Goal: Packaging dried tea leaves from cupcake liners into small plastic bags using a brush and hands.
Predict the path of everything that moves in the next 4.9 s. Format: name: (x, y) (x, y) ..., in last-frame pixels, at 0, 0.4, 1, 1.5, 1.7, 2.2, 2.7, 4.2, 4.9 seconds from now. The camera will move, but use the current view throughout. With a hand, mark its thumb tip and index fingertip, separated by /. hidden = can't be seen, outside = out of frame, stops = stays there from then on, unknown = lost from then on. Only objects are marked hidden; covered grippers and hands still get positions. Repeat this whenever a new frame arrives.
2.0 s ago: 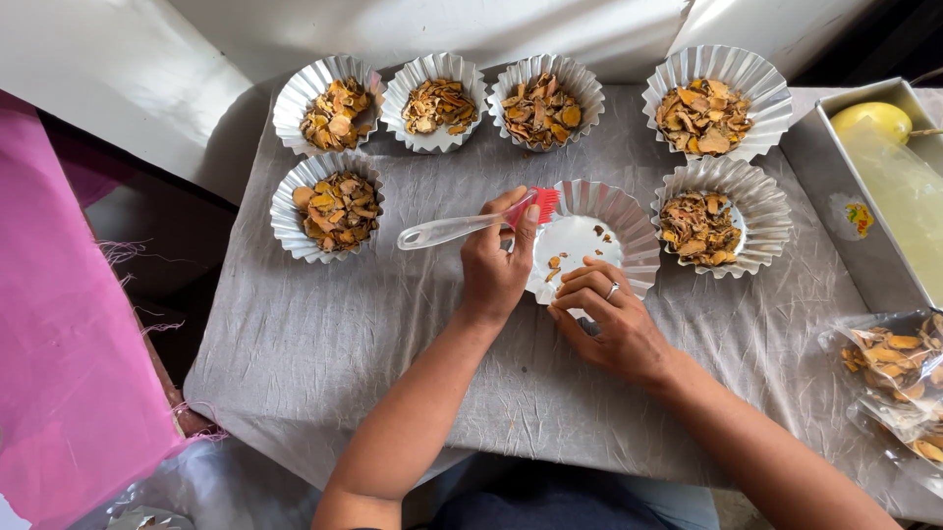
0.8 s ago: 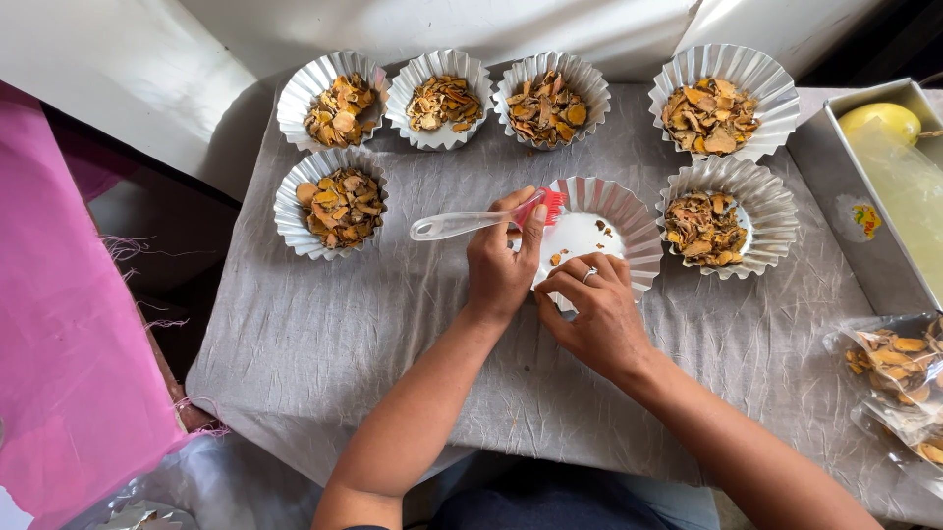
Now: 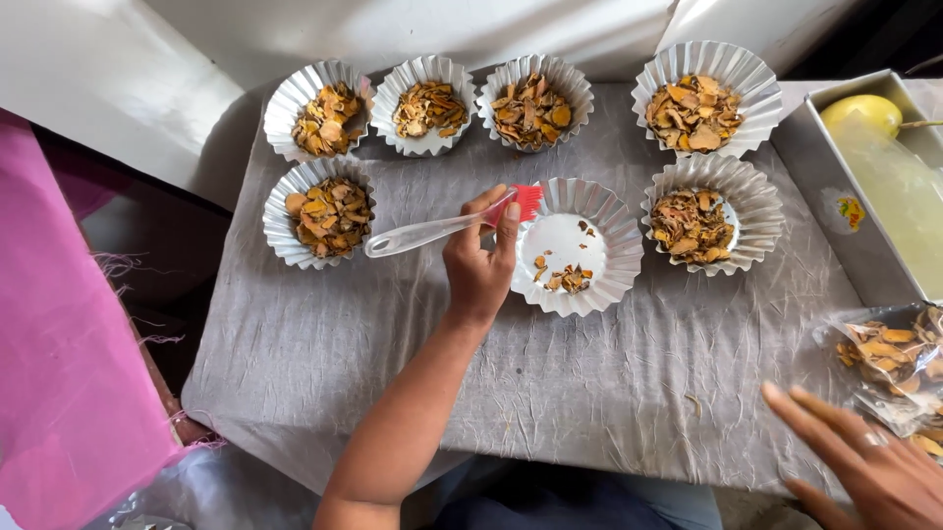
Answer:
left hand: (513, 213)/(504, 192) (515, 207)/(502, 188) (512, 204)/(502, 187) (511, 203)/(501, 185) (513, 205)/(501, 185) (512, 205)/(502, 185) (518, 225)/(506, 202) (498, 199)/(486, 183) (505, 214)/(496, 193)
right hand: (789, 493)/(769, 389) (582, 294)/(576, 267) (550, 249)/(544, 233) (527, 253)/(545, 202) (541, 245)/(545, 235) (545, 245)/(540, 243) (581, 213)/(578, 197) (527, 246)/(528, 240) (653, 220)/(655, 211)

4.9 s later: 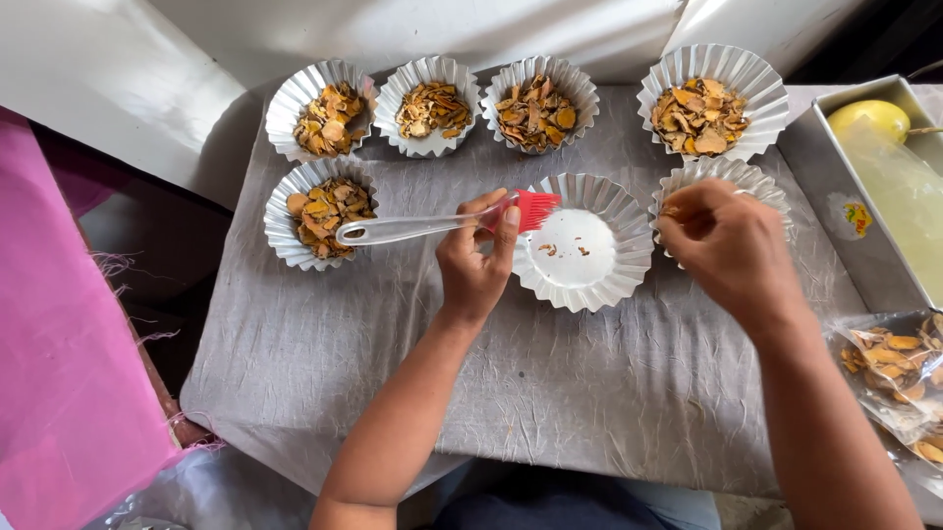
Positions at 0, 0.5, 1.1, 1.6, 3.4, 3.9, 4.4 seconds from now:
red silicone brush with clear handle: (457, 222) (462, 215) (459, 215) (455, 229) (338, 177) stops
right hand: (662, 225)/(664, 215) (580, 247)/(570, 238) (544, 254)/(537, 248) (665, 238)/(672, 203) (688, 322)/(693, 291) (687, 323)/(690, 296) (736, 303)/(757, 263)

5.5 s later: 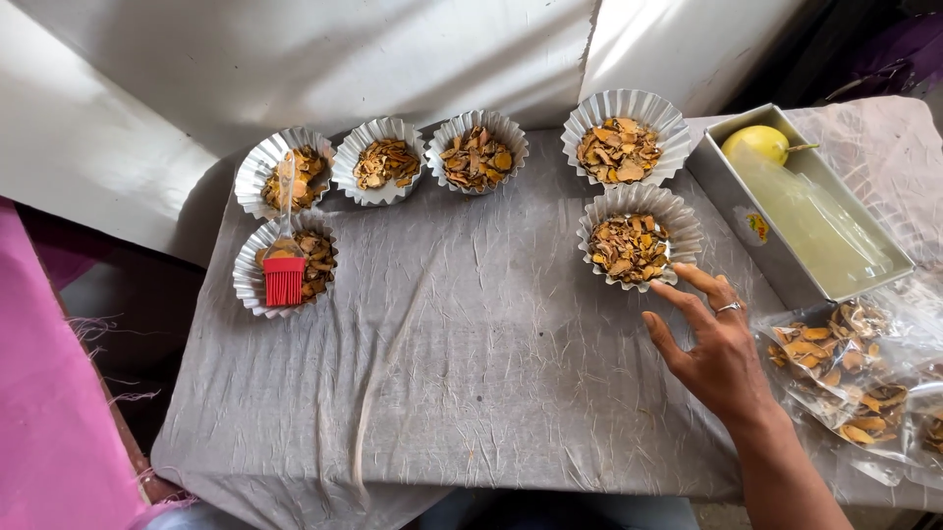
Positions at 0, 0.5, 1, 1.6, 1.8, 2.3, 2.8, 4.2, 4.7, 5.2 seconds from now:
red silicone brush with clear handle: (286, 236) (286, 236) (286, 236) (280, 241) (289, 260) (447, 232) (429, 218) stops
fluted metal tin of large dried slices: (286, 264) (286, 264) (286, 264) (282, 269) (307, 289) (457, 261) (408, 257) stops
fluted metal tin of small dried slices: (639, 236) (639, 236) (640, 236) (617, 249) (619, 247) (606, 245) (590, 241) (516, 246) stops
small clear plastic bag: hidden hidden hidden hidden hidden hidden hidden (640, 364) (679, 371) (647, 365)
right hand: (647, 318)/(654, 285) (643, 319)/(647, 288) (647, 320)/(666, 265) (648, 334)/(659, 275) (643, 335)/(653, 278) (631, 335)/(638, 279) (770, 291)/(802, 250) (689, 392)/(680, 361) (676, 467)/(650, 306) (599, 428)/(645, 299)

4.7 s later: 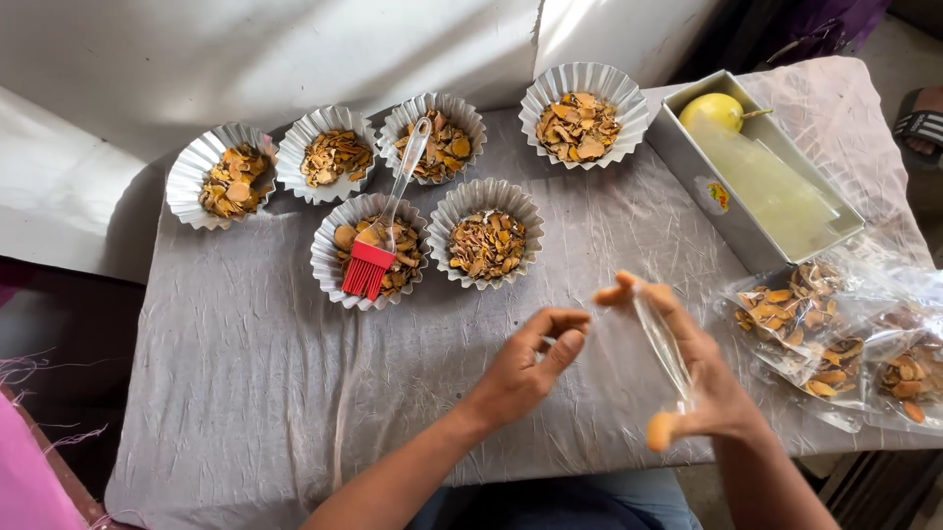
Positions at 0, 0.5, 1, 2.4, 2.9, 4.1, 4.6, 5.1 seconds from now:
small clear plastic bag: (659, 346) (625, 341) (569, 328) (575, 231) (572, 244) (561, 227) (547, 225) (547, 227)
bunch of dried orange-brown slices: (486, 244) (486, 244) (486, 244) (486, 244) (486, 244) (510, 243) (505, 217) (507, 217)
left hand: (582, 340)/(594, 326) (607, 344)/(608, 325) (571, 319)/(566, 328) (555, 254)/(548, 235) (552, 274)/(587, 234) (499, 255)/(495, 232) (520, 235)/(506, 218) (519, 230)/(519, 193)
right hand: (662, 444)/(625, 281) (582, 408)/(619, 275) (545, 385)/(550, 268) (551, 259)/(564, 186) (542, 264)/(552, 194) (534, 269)/(543, 179) (518, 264)/(537, 179) (513, 266)/(539, 177)

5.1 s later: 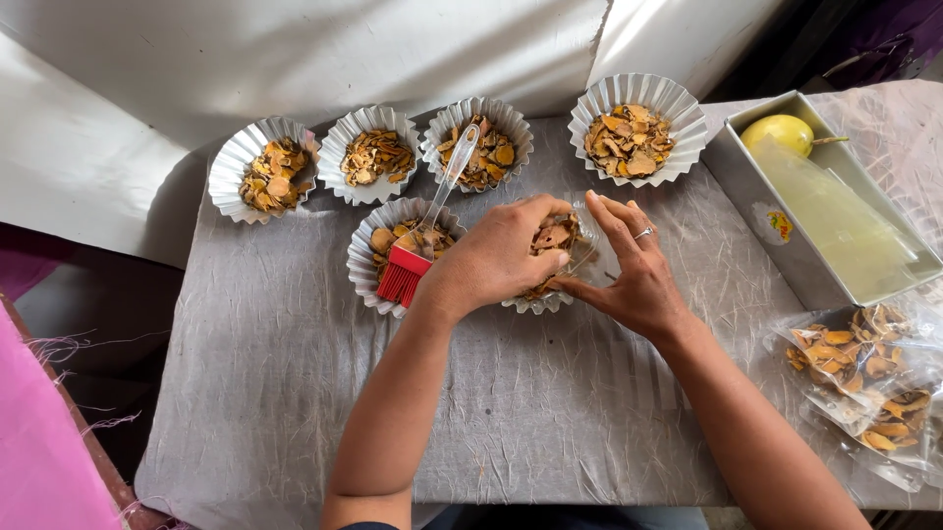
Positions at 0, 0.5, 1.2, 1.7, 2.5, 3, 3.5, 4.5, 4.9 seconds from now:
small clear plastic bag: (592, 247) (601, 247) (620, 245) (634, 238) (607, 248) (591, 249) stops
bunch of dried orange-brown slices: (554, 236) (588, 244) (623, 247) (644, 248) (622, 260) (602, 258) (590, 257) stops
left hand: (565, 250)/(568, 211) (579, 229)/(590, 219) (585, 223)/(596, 212) (539, 275)/(550, 237) (543, 236)/(546, 230) (561, 247)/(564, 229) (569, 233)/(557, 215) (551, 224)/(551, 222) (567, 230)/(570, 210)
right hand: (552, 284)/(589, 196) (556, 280)/(603, 191) (570, 276)/(631, 193) (591, 266)/(631, 187) (570, 281)/(603, 196) (558, 284)/(574, 201) (550, 278)/(589, 189) (543, 278)/(593, 187) (546, 275)/(603, 186)

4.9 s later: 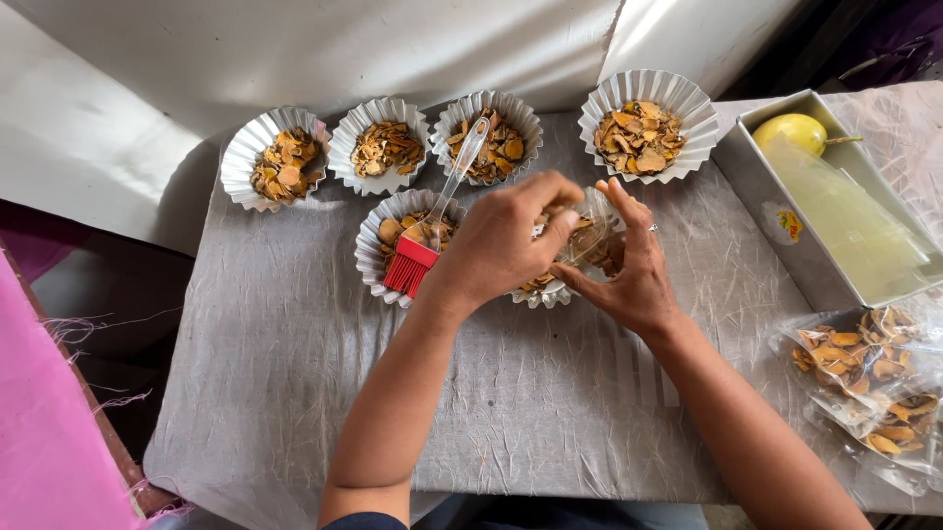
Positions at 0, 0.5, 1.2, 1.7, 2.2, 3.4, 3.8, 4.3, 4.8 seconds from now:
small clear plastic bag: (595, 238) (609, 245) (621, 249) (625, 250) (629, 264) (618, 245) (618, 244) (611, 235) (580, 241)
bunch of dried orange-brown slices: (601, 249) (609, 256) (617, 249) (623, 265) (622, 273) (625, 247) (625, 244) (634, 246) hidden
left hand: (577, 223)/(581, 203) (602, 269)/(610, 246) (589, 252)/(591, 252) (594, 259)/(601, 265) (596, 261)/(614, 260) (541, 264)/(549, 242) (535, 262)/(550, 243) (552, 229)/(556, 219) (566, 241)/(563, 210)
right hand: (554, 269)/(614, 181) (562, 271)/(617, 192) (603, 271)/(617, 254) (620, 286)/(621, 273) (615, 304)/(634, 275) (589, 290)/(613, 191) (591, 293)/(620, 186) (586, 270)/(621, 176) (556, 273)/(585, 191)

